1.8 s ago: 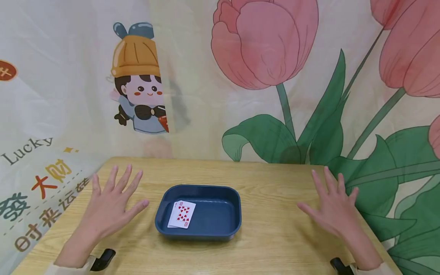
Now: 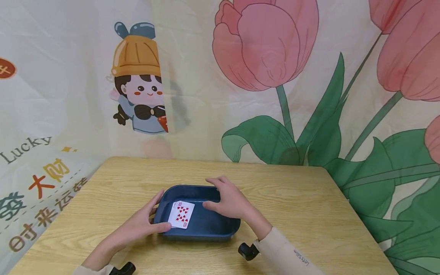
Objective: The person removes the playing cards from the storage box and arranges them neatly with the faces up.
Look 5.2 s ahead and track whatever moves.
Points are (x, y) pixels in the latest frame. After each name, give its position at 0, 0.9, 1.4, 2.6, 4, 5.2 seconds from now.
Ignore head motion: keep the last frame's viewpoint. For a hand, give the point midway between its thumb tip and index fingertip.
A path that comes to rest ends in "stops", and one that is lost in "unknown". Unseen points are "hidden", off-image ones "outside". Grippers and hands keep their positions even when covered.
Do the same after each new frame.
ten of hearts playing card: (182, 215) (182, 215) (182, 214) (184, 214) (247, 182) (248, 188)
right hand: (194, 189) (174, 204) (173, 210) (174, 213) (235, 182) (237, 187)

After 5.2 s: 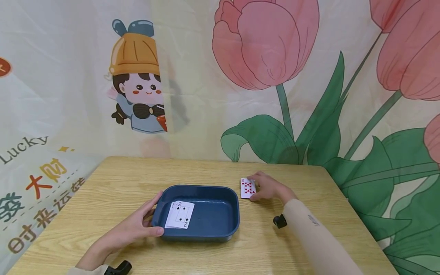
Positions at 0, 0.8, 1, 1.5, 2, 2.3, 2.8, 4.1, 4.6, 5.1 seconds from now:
right hand: (237, 187) (234, 188) (234, 188) (235, 187) (235, 186) (236, 181) (220, 173) (174, 208) (174, 211) (174, 212)

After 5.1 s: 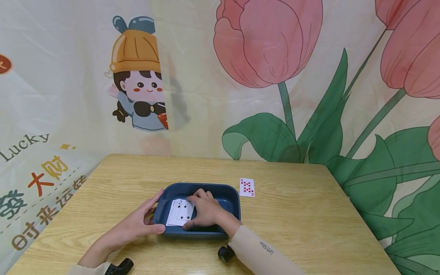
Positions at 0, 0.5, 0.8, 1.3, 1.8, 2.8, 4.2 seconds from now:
two of spades playing card: (183, 212) (184, 210) (189, 203) (226, 181) (262, 179) (265, 189) (265, 188)
right hand: (175, 211) (176, 208) (181, 201) (217, 180) (250, 178) (253, 188) (253, 188)

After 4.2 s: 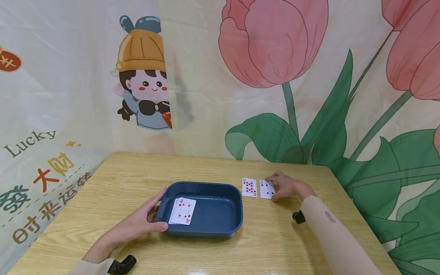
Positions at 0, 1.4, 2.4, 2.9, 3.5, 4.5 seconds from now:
right hand: (255, 188) (255, 188) (215, 175) (182, 199) (174, 208) (175, 208)

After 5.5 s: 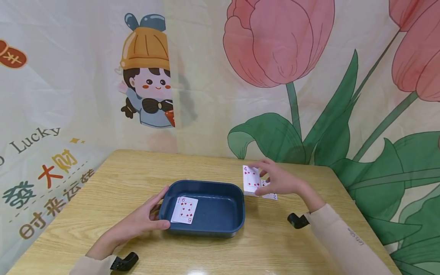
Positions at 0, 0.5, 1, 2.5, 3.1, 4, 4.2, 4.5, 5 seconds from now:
four of diamonds playing card: (252, 179) (282, 186) (287, 192) stops
right hand: (239, 179) (269, 185) (273, 191) (273, 192) (273, 192) (273, 192) (273, 190) (271, 181) (230, 177)

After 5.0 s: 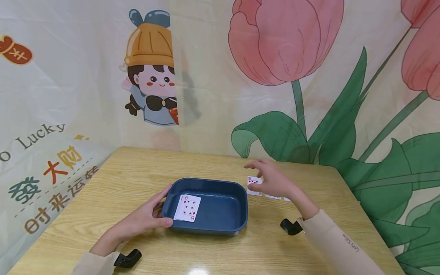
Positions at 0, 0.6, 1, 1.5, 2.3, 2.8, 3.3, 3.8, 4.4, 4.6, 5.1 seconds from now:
six of diamonds playing card: (189, 208) (189, 208) (188, 208) (188, 207) (202, 197) (250, 185) (292, 188) (308, 194) stops
right hand: (234, 176) (186, 197) (179, 203) (179, 205) (193, 195) (237, 184) (277, 187) (293, 193) stops

